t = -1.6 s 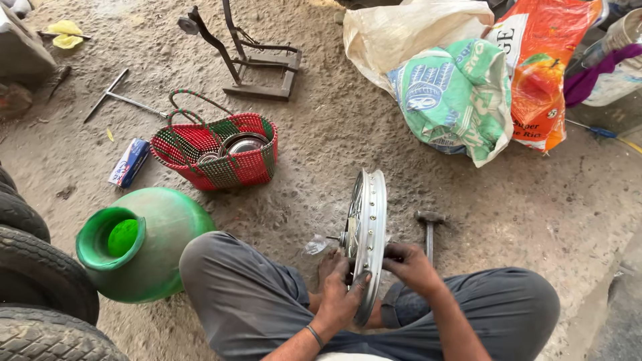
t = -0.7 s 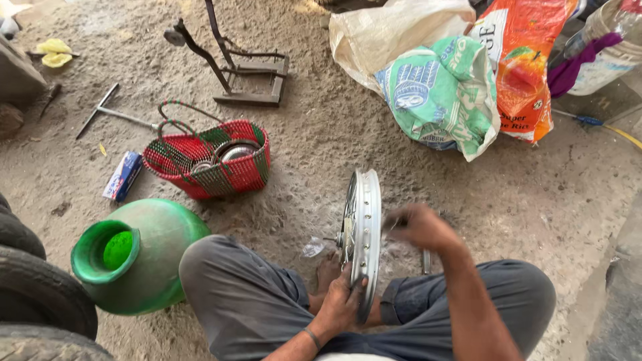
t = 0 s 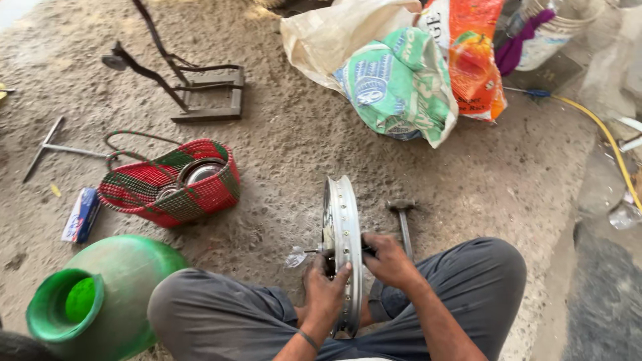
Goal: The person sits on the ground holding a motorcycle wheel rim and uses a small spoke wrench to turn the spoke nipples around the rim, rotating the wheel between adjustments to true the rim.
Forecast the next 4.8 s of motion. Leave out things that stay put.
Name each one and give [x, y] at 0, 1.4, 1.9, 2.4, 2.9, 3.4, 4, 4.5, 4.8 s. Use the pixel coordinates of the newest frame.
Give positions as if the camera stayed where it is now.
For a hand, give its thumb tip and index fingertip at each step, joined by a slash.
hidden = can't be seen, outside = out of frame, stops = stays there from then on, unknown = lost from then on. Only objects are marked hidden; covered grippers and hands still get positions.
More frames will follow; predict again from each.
silver spoked motorcycle wheel: [342, 253] hidden [352, 244] [343, 252] [340, 251] [337, 257] [335, 262] stops
small metal spoke wrench: hidden hidden hidden [375, 249] [359, 256] [361, 254] [353, 260] stops

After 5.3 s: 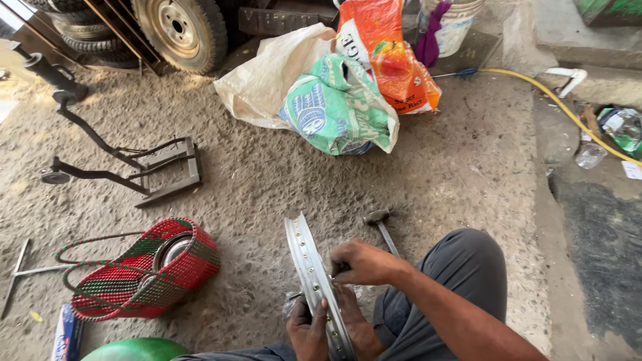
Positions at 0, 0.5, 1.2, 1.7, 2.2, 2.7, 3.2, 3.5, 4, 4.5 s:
small metal spoke wrench: [334, 280] [337, 282] [339, 291] [346, 267] [342, 288] [346, 275] [343, 289] [331, 281] [334, 274] [333, 285]
left hand: [325, 295]/[321, 284] [325, 290]/[321, 278] [323, 296]/[319, 285] [324, 300]/[336, 300] [315, 287]/[319, 285] [318, 294]/[316, 272] [305, 292]/[312, 279] [317, 286]/[319, 279] [318, 286]/[327, 289] [318, 283]/[326, 293]
right hand: [339, 281]/[342, 272] [341, 300]/[342, 293] [338, 300]/[352, 296] [347, 278]/[363, 276] [342, 281]/[343, 285] [348, 268]/[350, 273] [336, 287]/[337, 293] [329, 281]/[333, 285] [326, 277]/[326, 271] [323, 276]/[321, 268]

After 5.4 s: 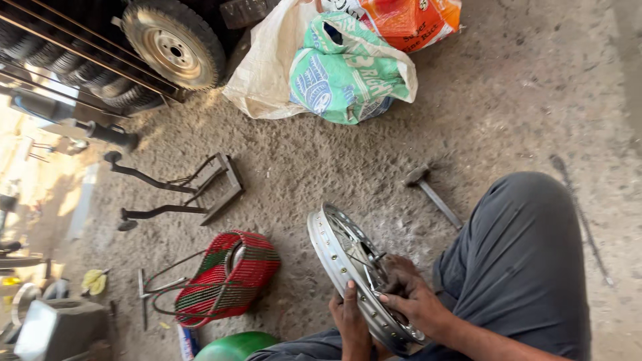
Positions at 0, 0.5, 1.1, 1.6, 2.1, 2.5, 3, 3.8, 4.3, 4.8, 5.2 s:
silver spoked motorcycle wheel: [363, 276] [357, 283] [345, 281] [347, 278] [352, 271] [345, 267] [348, 267] [355, 277] [358, 277] [356, 279] [364, 276]
small metal spoke wrench: [373, 285] [362, 258] [351, 243] [384, 268] [395, 276] hidden hidden hidden [392, 276] [376, 267] [379, 257]
right hand: [380, 291]/[386, 290] [356, 257]/[356, 258] [344, 242]/[341, 243] [384, 262]/[386, 261] [391, 269]/[392, 269] [353, 246]/[352, 248] [344, 237]/[347, 234] [348, 236]/[346, 239] [387, 269]/[394, 279] [366, 258]/[376, 263] [365, 243]/[371, 255]

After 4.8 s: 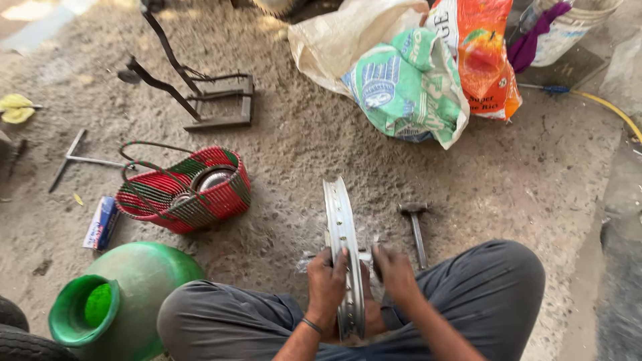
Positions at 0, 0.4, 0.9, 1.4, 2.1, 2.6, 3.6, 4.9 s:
silver spoked motorcycle wheel: [343, 257] [349, 258] [348, 257] [349, 255] [353, 258] [352, 256] [357, 258] [361, 258]
small metal spoke wrench: [365, 257] [370, 250] [370, 282] [373, 277] [377, 271] [386, 262] [386, 241] [392, 257]
left hand: [347, 247]/[345, 256] [352, 249]/[355, 255] [351, 260]/[353, 266] [355, 261]/[356, 263] [361, 264]/[357, 266] [354, 273]/[356, 268] [361, 255]/[364, 252] [366, 260]/[356, 250]
right hand: [364, 244]/[364, 254] [367, 232]/[362, 245] [376, 277]/[378, 296] [355, 220]/[352, 219] [381, 268]/[380, 276] [389, 259]/[388, 261] [372, 233]/[375, 237] [393, 249]/[390, 247]

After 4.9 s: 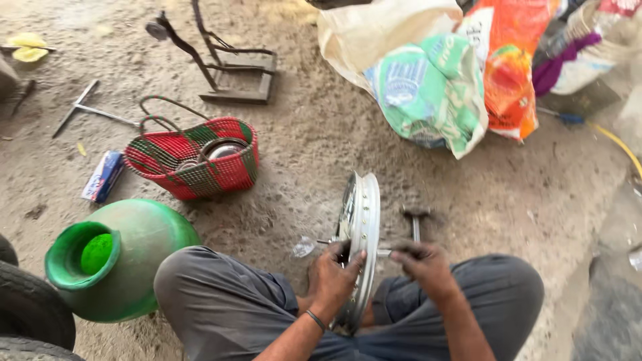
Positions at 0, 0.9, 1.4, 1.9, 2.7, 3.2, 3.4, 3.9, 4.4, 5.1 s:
small metal spoke wrench: [389, 253] [383, 265] [387, 243] [392, 221] [389, 235] [389, 227] [387, 241] [387, 246] [386, 251] hidden
left hand: [364, 251]/[354, 241] [367, 248]/[361, 243] [366, 245]/[360, 241] [368, 246]/[365, 240] [365, 250]/[356, 246] [365, 257]/[355, 247] [367, 256]/[363, 243] [365, 258]/[364, 255] stops
right hand: [392, 245]/[389, 243] [376, 262]/[372, 264] [366, 263]/[358, 255] [387, 224]/[383, 215] [383, 243]/[394, 239] [385, 233]/[386, 225] [381, 242]/[382, 226] [374, 276]/[373, 268] [392, 256]/[387, 249] [371, 274]/[367, 262]

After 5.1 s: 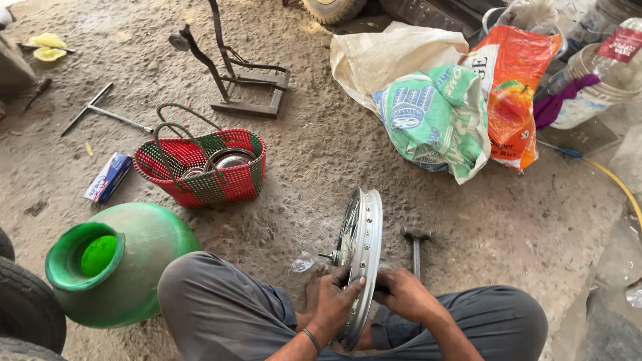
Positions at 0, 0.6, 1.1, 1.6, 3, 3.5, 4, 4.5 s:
small metal spoke wrench: hidden hidden [376, 287] [387, 286] [387, 269] [404, 262] [398, 276] [393, 273]
left hand: [367, 277]/[367, 273] [366, 275]/[366, 272] [366, 272]/[366, 266] [370, 278]/[370, 273] [366, 273]/[368, 268] [360, 272]/[355, 272] [358, 240]/[369, 255] [357, 259]/[366, 256]
right hand: [373, 296]/[369, 284] [388, 274]/[394, 269] [371, 291]/[374, 291] [385, 288]/[394, 289] [378, 276]/[388, 270] [392, 267]/[394, 267] stops

